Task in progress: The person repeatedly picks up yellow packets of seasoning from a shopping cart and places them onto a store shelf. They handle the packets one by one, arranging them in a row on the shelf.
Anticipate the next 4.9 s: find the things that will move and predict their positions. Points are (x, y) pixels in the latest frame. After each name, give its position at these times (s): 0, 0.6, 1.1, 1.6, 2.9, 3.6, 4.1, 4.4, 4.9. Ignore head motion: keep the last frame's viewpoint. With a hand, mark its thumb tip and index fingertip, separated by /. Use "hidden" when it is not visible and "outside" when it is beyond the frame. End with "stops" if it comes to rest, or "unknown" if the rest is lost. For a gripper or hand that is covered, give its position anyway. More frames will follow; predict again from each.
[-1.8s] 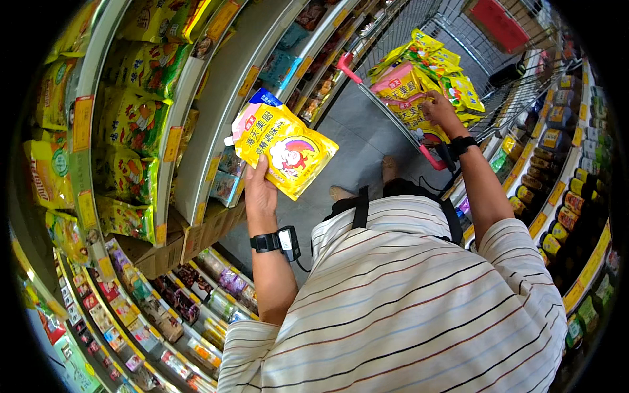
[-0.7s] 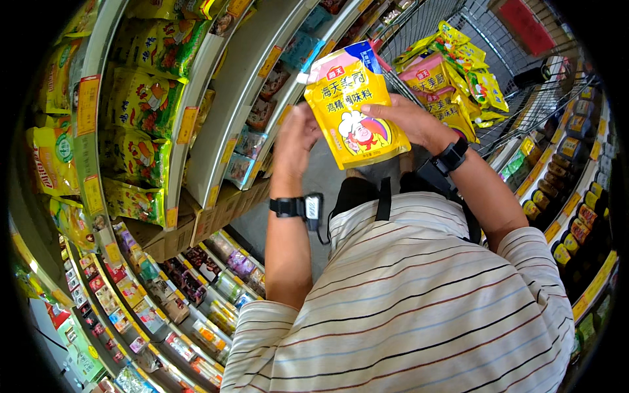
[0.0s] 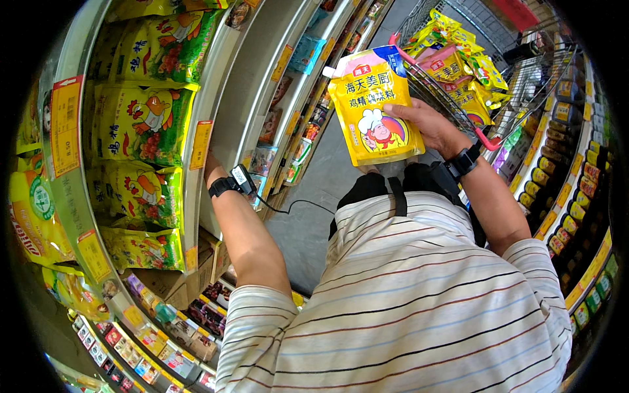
yellow spouted seasoning pouch with blue corner: (374, 108) (355, 116) (358, 120) (347, 119) hidden hidden hidden hidden hidden
yellow spouted seasoning pouch with blue corner: hidden hidden hidden (238, 125) (329, 130) (316, 140) (320, 140) (324, 140) (338, 134)
yellow spouted seasoning pouch with blue corner: hidden hidden hidden hidden hidden (221, 171) (228, 163) (229, 172) (279, 156)
left hand: (200, 135)/(203, 137) (205, 131)/(207, 131) (201, 132)/(202, 131) (224, 141)/(227, 132) (196, 167)/(198, 161) (224, 183)/(230, 181) (211, 186)/(214, 187) (215, 183)/(219, 176) (277, 176)/(269, 158)
right hand: (386, 107)/(375, 107) (364, 114)/(356, 115) (366, 120)/(357, 119) (357, 115)/(348, 116) (340, 124)/(332, 124) (326, 132)/(320, 133) (329, 135)/(322, 134) (334, 134)/(327, 133) (341, 130)/(332, 132)

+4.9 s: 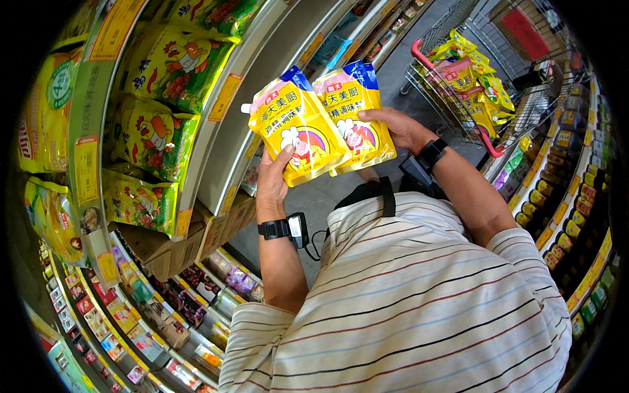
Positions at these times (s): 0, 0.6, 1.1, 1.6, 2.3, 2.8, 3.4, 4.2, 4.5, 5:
yellow spouted seasoning pouch with blue corner: (297, 129) (386, 109) (469, 67) (490, 63) (479, 80) (467, 52) (463, 55) hidden hidden hidden
left hand: (291, 146)/(286, 131) (381, 126)/(365, 107) (404, 82)/(389, 72) (404, 103)/(391, 100) (406, 118)/(395, 117) (399, 128)/(389, 129) (398, 129)/(389, 132) (399, 139)/(391, 138) (386, 149)/(378, 148) (299, 155)/(306, 155)
right hand: (361, 114)/(350, 117) (410, 100)/(388, 103) (490, 72)/(472, 63) (507, 66)/(500, 64) (489, 86)/(482, 86) (478, 58)/(473, 60) (472, 70)/(474, 69) (468, 99)/(471, 88) stops

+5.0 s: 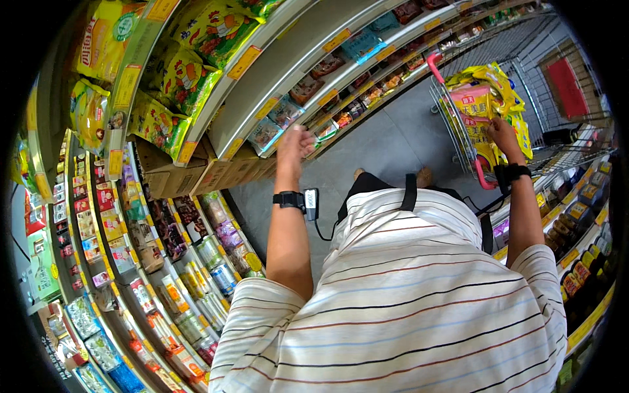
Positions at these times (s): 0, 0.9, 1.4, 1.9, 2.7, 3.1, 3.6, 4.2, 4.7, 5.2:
yellow seasoning bag with pink top: hidden hidden hidden hidden (265, 129) (294, 132) (311, 116) (319, 113) (316, 115) (310, 118)
left hand: (293, 129)/(302, 132) (214, 118)/(218, 111) (219, 118)/(220, 114) (228, 117)/(225, 113) (256, 153)/(272, 147) (255, 139)/(272, 132) (291, 120)/(296, 108) (286, 114)/(297, 104) (279, 118)/(293, 108) (277, 124)/(289, 114)
right hand: (484, 126)/(489, 120) (390, 129)/(394, 122) (345, 136)/(349, 130) (339, 145)/(344, 139) (264, 132)/(267, 126) (297, 136)/(295, 125) (338, 116)/(331, 112) (354, 108)/(344, 105) (351, 109)/(341, 106) (345, 110)/(334, 108)

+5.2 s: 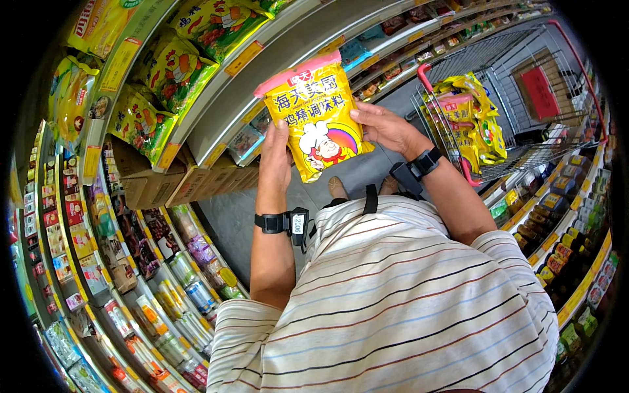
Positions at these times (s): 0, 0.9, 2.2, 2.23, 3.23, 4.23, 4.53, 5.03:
yellow seasoning bag with pink top: (314, 117) (310, 107) (324, 111) (323, 110) (239, 158) (243, 148) (236, 156) (197, 137)
left hand: (282, 121)/(291, 112) (287, 118)/(286, 111) (283, 121)/(293, 107) (282, 122)/(291, 108) (244, 158)/(267, 143) (225, 154)/(232, 148) (225, 163)/(231, 159) (178, 141)/(183, 142)
right hand: (352, 111)/(337, 109) (343, 116)/(340, 117) (369, 123)/(359, 116) (368, 124)/(358, 116) (242, 213)/(233, 197) (264, 162)/(258, 150) (263, 163)/(255, 155) (251, 131)/(253, 116)

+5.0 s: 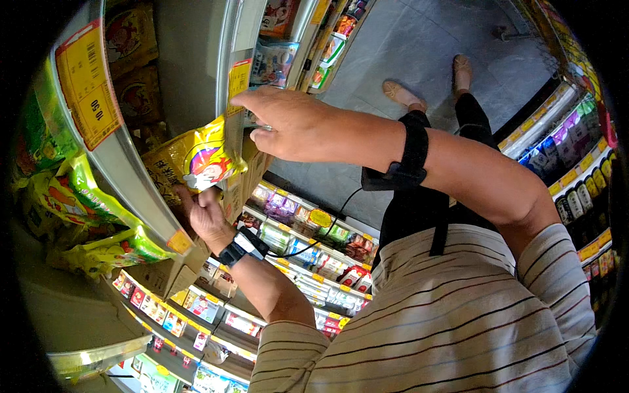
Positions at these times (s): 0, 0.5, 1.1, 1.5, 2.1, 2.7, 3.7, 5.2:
yellow seasoning bag with pink top: (195, 160) (172, 149) (167, 144) hidden hidden hidden hidden hidden
yellow seasoning bag with pink top: hidden hidden hidden hidden hidden hidden (566, 50) (450, 77)
left hand: (176, 189)/(184, 180) (170, 184)/(152, 183) (177, 163)/(162, 166) (196, 159)/(181, 159) (381, 82)/(350, 52) (470, 73)/(436, 41) unknown
right hand: (254, 132)/(238, 103) (276, 144)/(262, 119) (292, 154)/(281, 131) (323, 154)/(312, 131) unknown

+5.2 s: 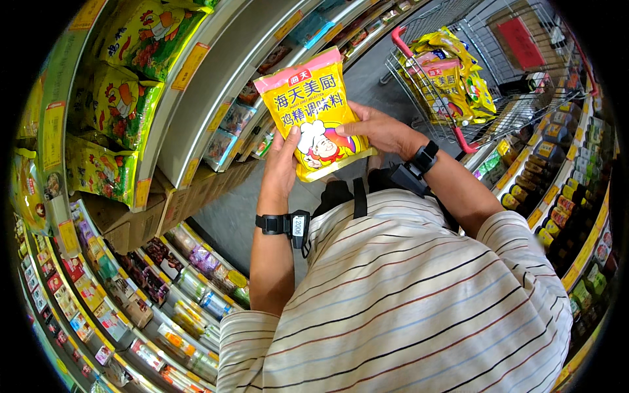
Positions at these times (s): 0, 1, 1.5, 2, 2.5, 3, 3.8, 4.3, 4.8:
yellow seasoning bag with pink top: (313, 116) (236, 164) (246, 147) (219, 155) (178, 156) (164, 154) (174, 138) stops
left hand: (296, 128)/(298, 118) (246, 135)/(273, 123) (231, 156)/(248, 144) (210, 168)/(209, 163) (160, 169)/(158, 168) (143, 183)/(133, 175) (212, 142)/(204, 139) (292, 108)/(283, 100) (320, 114)/(316, 108)
right hand: (336, 131)/(324, 112) (264, 213)/(247, 179) (270, 182)/(263, 160) (248, 163)/(239, 159) (194, 147)/(187, 138) (183, 154)/(182, 149) (328, 88)/(319, 83) (445, 80)/(451, 79) (469, 84)/(470, 82)

